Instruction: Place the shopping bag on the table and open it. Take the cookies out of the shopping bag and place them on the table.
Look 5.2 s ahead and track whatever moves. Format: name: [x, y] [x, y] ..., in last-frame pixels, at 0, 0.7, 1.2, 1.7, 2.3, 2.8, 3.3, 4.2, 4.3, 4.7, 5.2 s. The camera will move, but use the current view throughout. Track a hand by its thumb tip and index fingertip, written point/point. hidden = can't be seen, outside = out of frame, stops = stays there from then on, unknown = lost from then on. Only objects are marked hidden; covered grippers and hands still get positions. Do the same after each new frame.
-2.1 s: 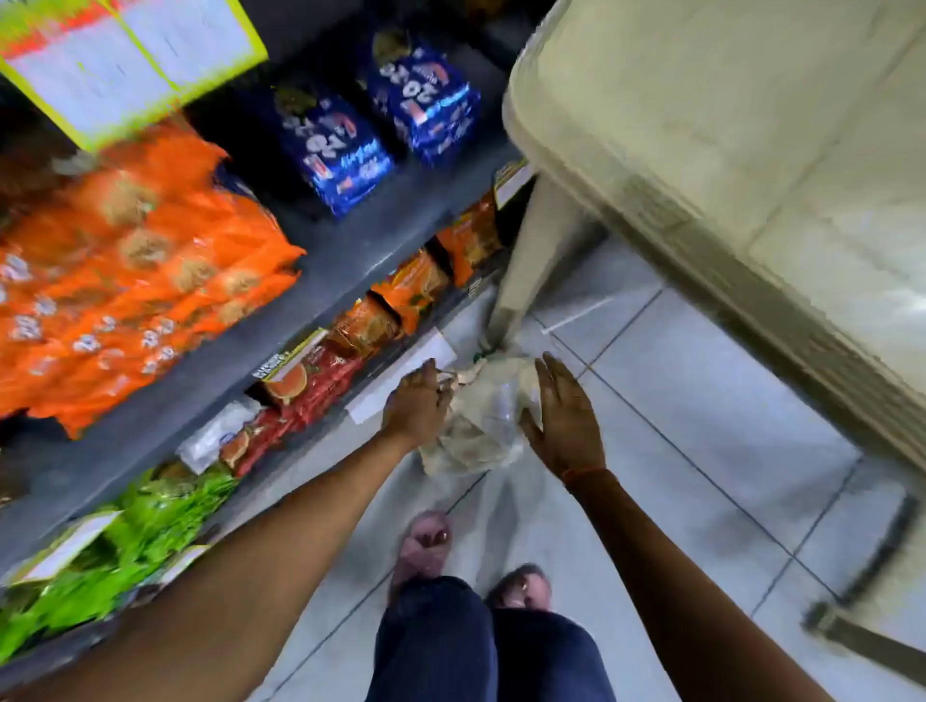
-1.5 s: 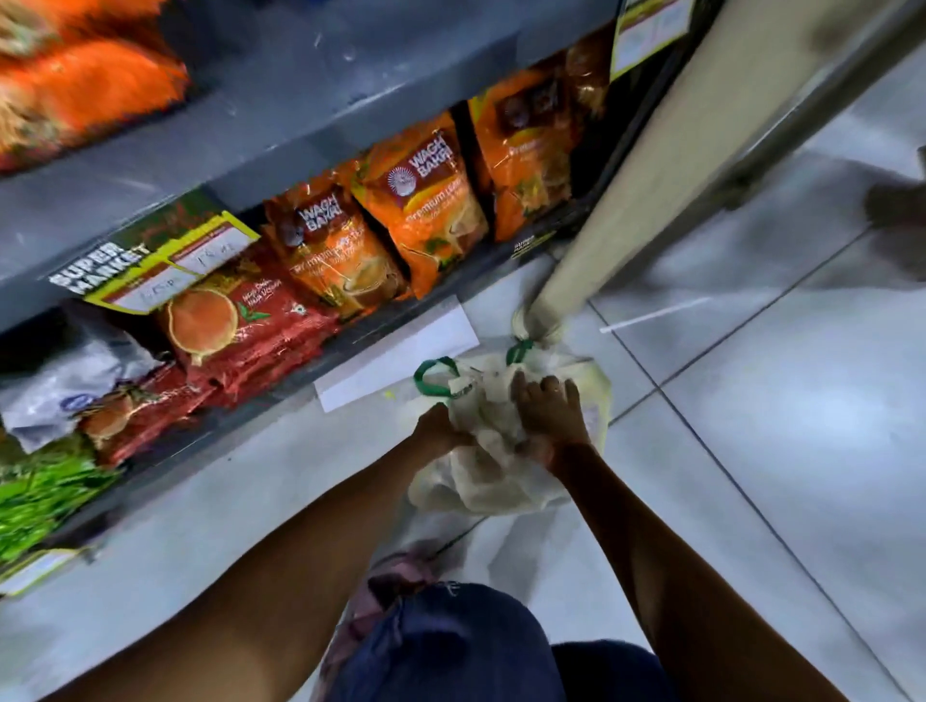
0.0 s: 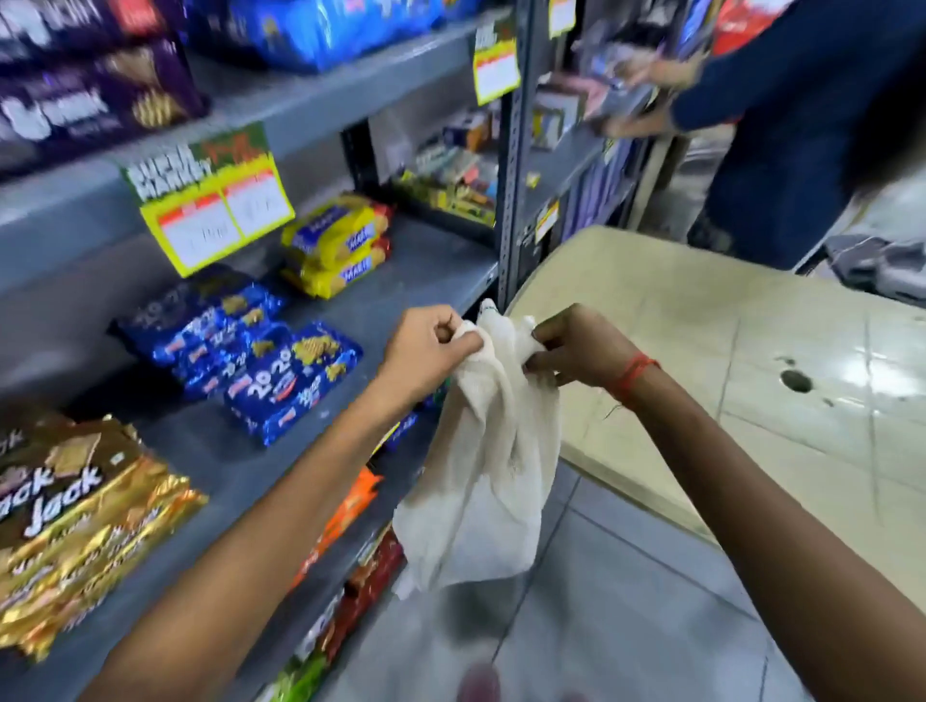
white cloth bag with green handles: [485, 456] [611, 232] [602, 309] [597, 314] [603, 315] [604, 319] [606, 322] [602, 319] [597, 322] [593, 337] [588, 326]
left hand: [480, 336]/[467, 342] [601, 124]/[592, 127] [559, 328]/[547, 327] [598, 321]/[599, 295] [609, 302]/[605, 299] [602, 320]/[601, 311] [571, 302]/[564, 276] [599, 353]/[588, 348] [593, 355]/[564, 366] [552, 371]/[564, 357] [568, 289]/[560, 271]
right hand: [535, 361]/[543, 358] [661, 161]/[660, 166] [671, 317]/[681, 313] [610, 325]/[623, 305] [654, 346]/[662, 351] [641, 344]/[650, 339] [678, 336]/[702, 317] [630, 330]/[627, 331] [632, 337]/[636, 329] [644, 369]/[675, 348] [666, 294]/[668, 288]

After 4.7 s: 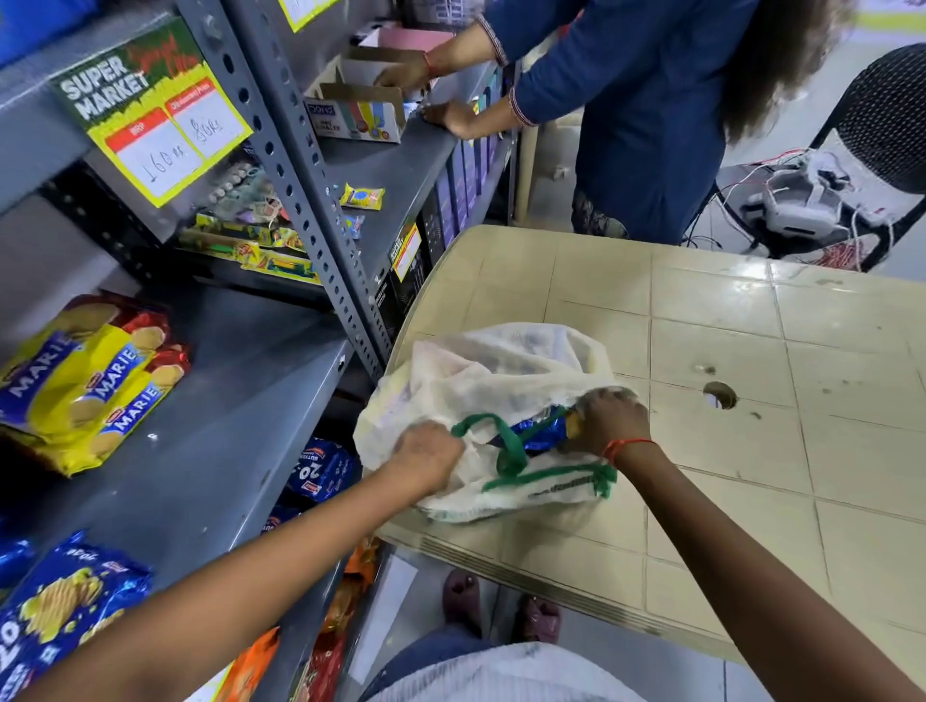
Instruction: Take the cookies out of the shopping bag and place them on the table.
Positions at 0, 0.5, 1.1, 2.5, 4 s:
blue 20-20 cookie pack: [541, 431] [541, 431] [526, 351] [707, 404] [682, 408]
blue 20-20 cookie pack: hidden [478, 393] [478, 393] [478, 393] [531, 392]
left hand: [446, 480]/[459, 447] [446, 358]/[434, 327] [440, 428]/[447, 361] [667, 421]/[666, 407] [535, 372]/[509, 396]
right hand: [555, 449]/[587, 405] [564, 342]/[566, 327] [528, 392]/[555, 321] [695, 414]/[697, 395] [546, 371]/[545, 386]

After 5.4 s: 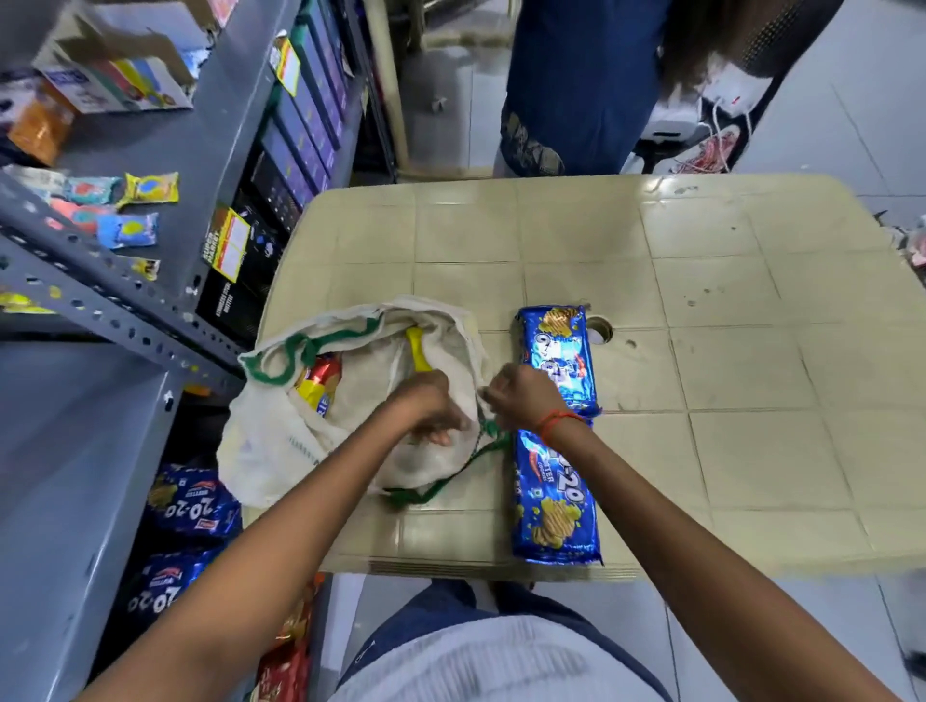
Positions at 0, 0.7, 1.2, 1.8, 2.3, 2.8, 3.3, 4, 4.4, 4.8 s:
white cloth bag with green handles: [354, 402] [348, 415] [348, 415] [348, 415] [348, 415] [348, 415] [348, 415] [336, 422] [341, 427] [349, 432]
yellow and red Marie biscuit pack: [418, 350] [445, 393] [367, 401] [420, 323] [642, 347] [666, 353] stops
yellow and red Marie biscuit pack: [318, 385] [318, 385] [318, 385] [318, 385] [318, 385] [318, 385] [318, 385] [296, 395] [301, 409] [311, 404]
left hand: [466, 423]/[447, 433] [448, 381]/[434, 373] [358, 371]/[336, 394] [397, 334]/[405, 321] [649, 374]/[654, 343] [662, 388]/[636, 349] [389, 402]/[387, 380] [283, 419]/[264, 374] [266, 393]/[269, 354] [292, 361]/[275, 338]
right hand: [483, 389]/[498, 396] [454, 400]/[471, 392] [387, 370]/[395, 387] [436, 338]/[433, 334] [657, 369]/[657, 357] [686, 363]/[690, 340] [438, 355]/[433, 339] [310, 362]/[317, 366] [344, 385]/[346, 390] [358, 400]/[362, 407]

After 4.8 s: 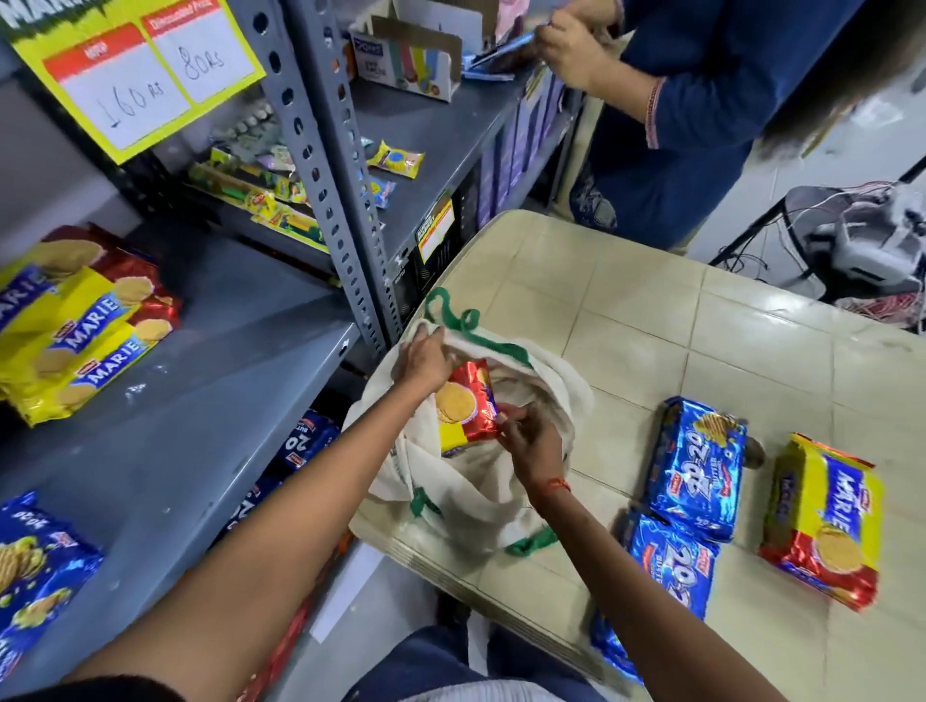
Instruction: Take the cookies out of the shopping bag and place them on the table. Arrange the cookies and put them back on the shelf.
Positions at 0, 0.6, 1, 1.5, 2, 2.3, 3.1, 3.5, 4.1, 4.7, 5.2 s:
blue 20-20 cookie pack: [658, 586] [658, 586] [658, 586] [658, 586] [665, 603] [650, 593] [718, 465] stops
yellow and red Marie biscuit pack: [825, 518] [825, 518] [825, 518] [825, 518] [825, 518] [825, 518] [825, 518] [825, 518] hidden hidden [806, 584]
yellow and red Marie biscuit pack: [463, 405] [532, 410] [753, 530] [823, 692] outside outside outside outside [905, 545] [889, 535] [882, 532]
left hand: [451, 355]/[441, 327] [538, 402]/[542, 371] [735, 473]/[717, 475] [804, 632]/[769, 590] [686, 567]/[655, 522] [644, 566]/[632, 547] [712, 457]/[706, 441] [793, 665]/[773, 645] [843, 526]/[830, 509] [859, 525]/[810, 501] [901, 561]/[839, 556]
right hand: [502, 419]/[503, 427] [616, 376]/[622, 383] [780, 500]/[749, 488] [837, 662]/[820, 655] [762, 605]/[757, 586] [684, 582]/[691, 570] [769, 496]/[774, 474] [832, 662]/[845, 661] [899, 532]/[907, 520] [901, 519]/[925, 523] [858, 450]/[864, 463]

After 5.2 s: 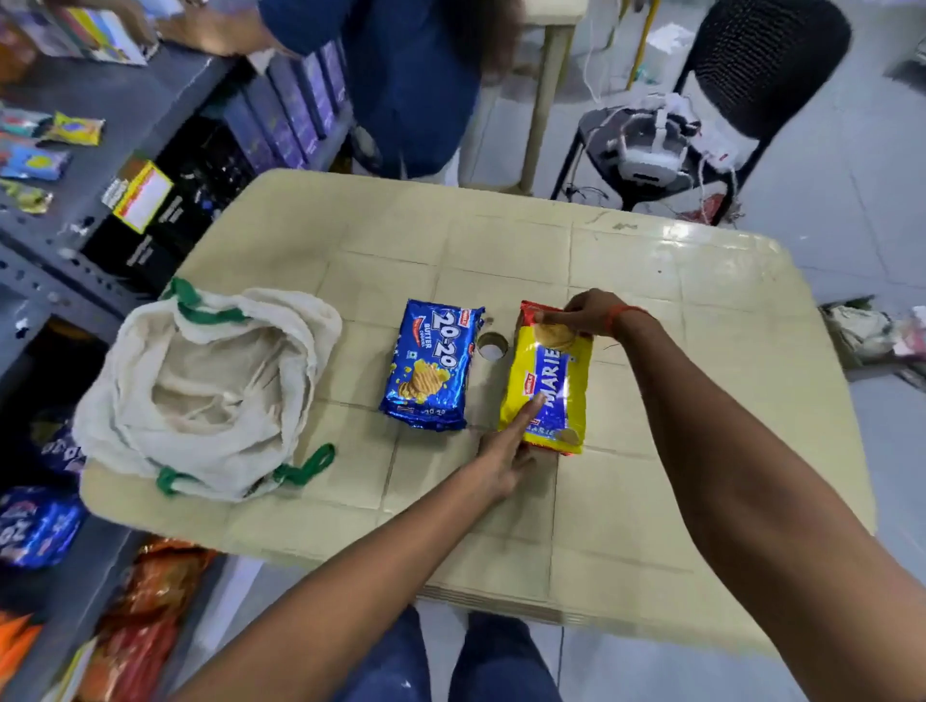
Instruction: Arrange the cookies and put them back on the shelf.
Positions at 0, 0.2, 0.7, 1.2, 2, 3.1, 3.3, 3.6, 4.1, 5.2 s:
blue 20-20 cookie pack: [424, 420] [424, 420] [424, 420] [424, 420] [424, 420] [424, 420] [417, 413] [408, 403] [179, 405] outside
blue 20-20 cookie pack: [434, 362] [434, 362] [434, 362] [434, 362] [434, 362] [434, 362] [429, 365] [425, 367] [208, 365] outside
yellow and red Marie biscuit pack: [538, 446] [542, 437] [541, 438] [355, 351] outside outside stops
yellow and red Marie biscuit pack: [548, 376] [545, 380] [522, 403] [272, 305] outside outside stops
left hand: [551, 394]/[543, 410] [541, 406]/[540, 410] [512, 407]/[514, 413] [230, 322]/[270, 349] outside [348, 374]/[365, 421] [403, 369]/[414, 401] [398, 373]/[406, 392] [78, 394]/[137, 418] outside
right hand: [539, 314]/[564, 327] [535, 322]/[560, 335] [549, 357]/[567, 375] [290, 231]/[372, 260] outside [374, 314]/[415, 295] [408, 333]/[447, 330] [405, 338]/[445, 342] [137, 329]/[234, 330] outside

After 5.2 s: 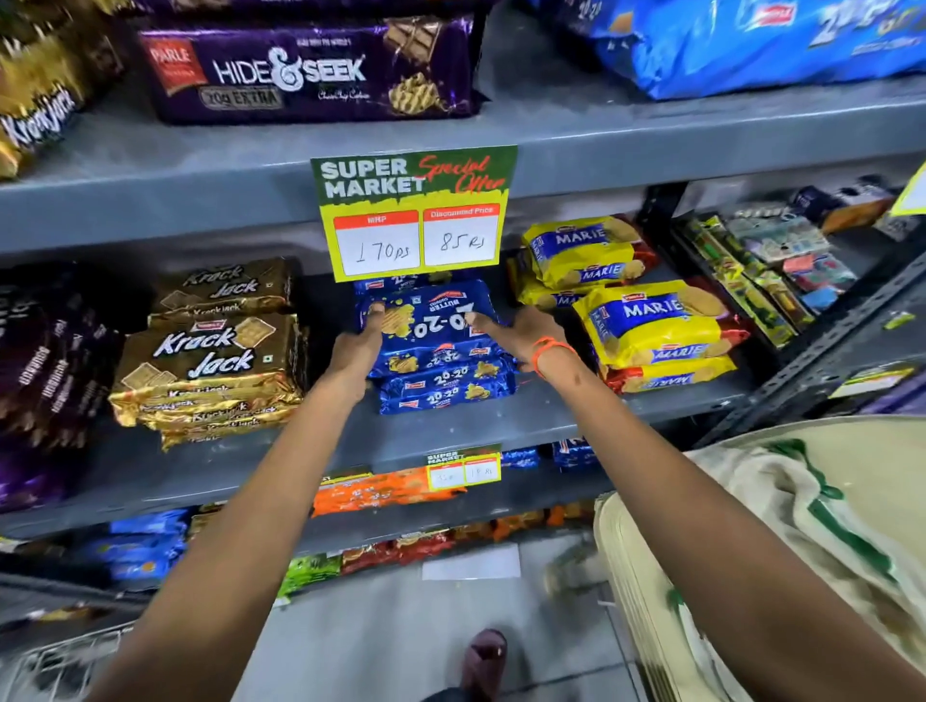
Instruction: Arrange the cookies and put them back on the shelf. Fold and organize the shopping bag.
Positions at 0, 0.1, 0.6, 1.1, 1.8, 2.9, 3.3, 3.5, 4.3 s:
white cloth bag with green handles: [789, 536] [789, 536] [789, 536] [782, 591] [783, 580] outside outside outside [883, 661]
left hand: [380, 301]/[364, 336] [387, 312]/[351, 338] [642, 388]/[599, 365] [794, 499]/[763, 479] [695, 479]/[678, 468] outside [895, 375]/[915, 416] [772, 442]/[771, 481] [790, 500]/[748, 477]
right hand: [463, 314]/[511, 341] [474, 313]/[524, 344] [676, 399]/[702, 437] [892, 586]/[921, 617] outside unknown

